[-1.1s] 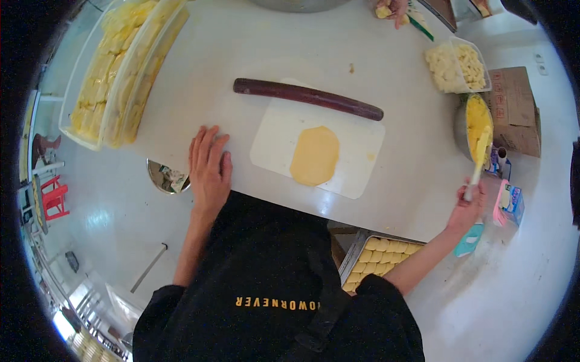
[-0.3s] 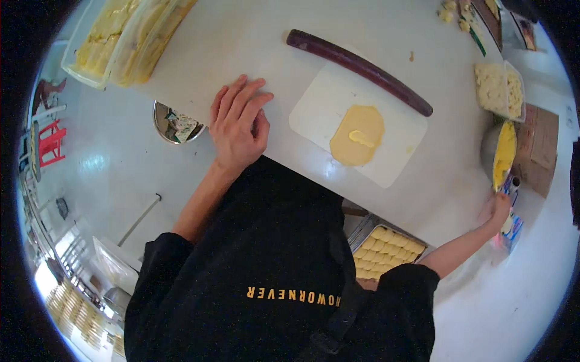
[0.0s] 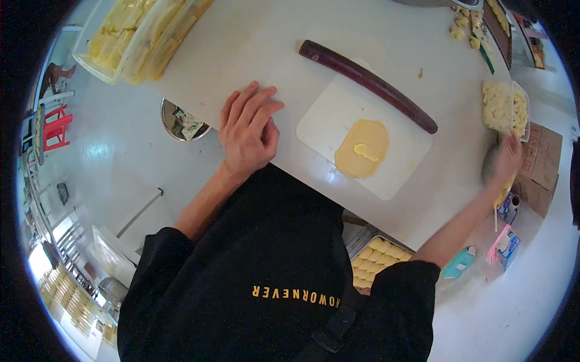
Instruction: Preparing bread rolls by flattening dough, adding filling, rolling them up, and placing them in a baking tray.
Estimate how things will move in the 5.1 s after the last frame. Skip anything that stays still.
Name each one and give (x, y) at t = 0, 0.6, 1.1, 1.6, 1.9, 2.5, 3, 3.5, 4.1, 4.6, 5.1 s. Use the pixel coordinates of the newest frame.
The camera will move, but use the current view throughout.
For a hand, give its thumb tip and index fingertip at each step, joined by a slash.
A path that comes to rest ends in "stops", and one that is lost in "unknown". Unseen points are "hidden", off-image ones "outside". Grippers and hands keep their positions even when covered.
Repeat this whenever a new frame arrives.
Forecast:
pale yellow chunk of filling: (458, 33) (461, 40) (462, 115) (460, 116) (462, 118) (461, 121) (460, 123) (461, 131) (367, 143) stops
left hand: (265, 119)/(277, 106) (264, 122)/(277, 106) (261, 119)/(276, 104) (259, 119)/(274, 103) (260, 120)/(275, 104) (261, 121)/(275, 106) (262, 122)/(275, 106) (263, 121)/(276, 106) (315, 146)/(327, 140) (337, 170)/(345, 158) (357, 150)/(366, 128)
right hand: (503, 135)/(511, 133) (446, 39)/(470, 38) (460, 120)/(474, 119) (461, 118)/(464, 121) (463, 120)/(467, 121) (463, 123)/(466, 117) (456, 124)/(470, 115) (452, 130)/(474, 124) (369, 159)/(382, 148) (360, 172)/(366, 166) (375, 150)/(383, 146)

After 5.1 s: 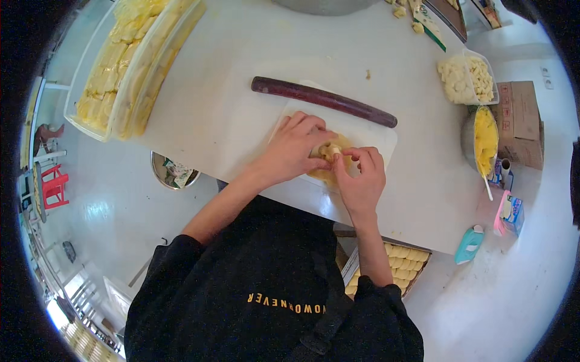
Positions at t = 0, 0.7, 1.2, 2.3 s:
left hand: (325, 163)/(328, 141) (314, 181)/(320, 157) (316, 159)/(313, 148) (320, 159)/(331, 148)
right hand: (341, 158)/(348, 153) (339, 180)/(341, 173) (346, 164)/(353, 147) (353, 164)/(347, 144)

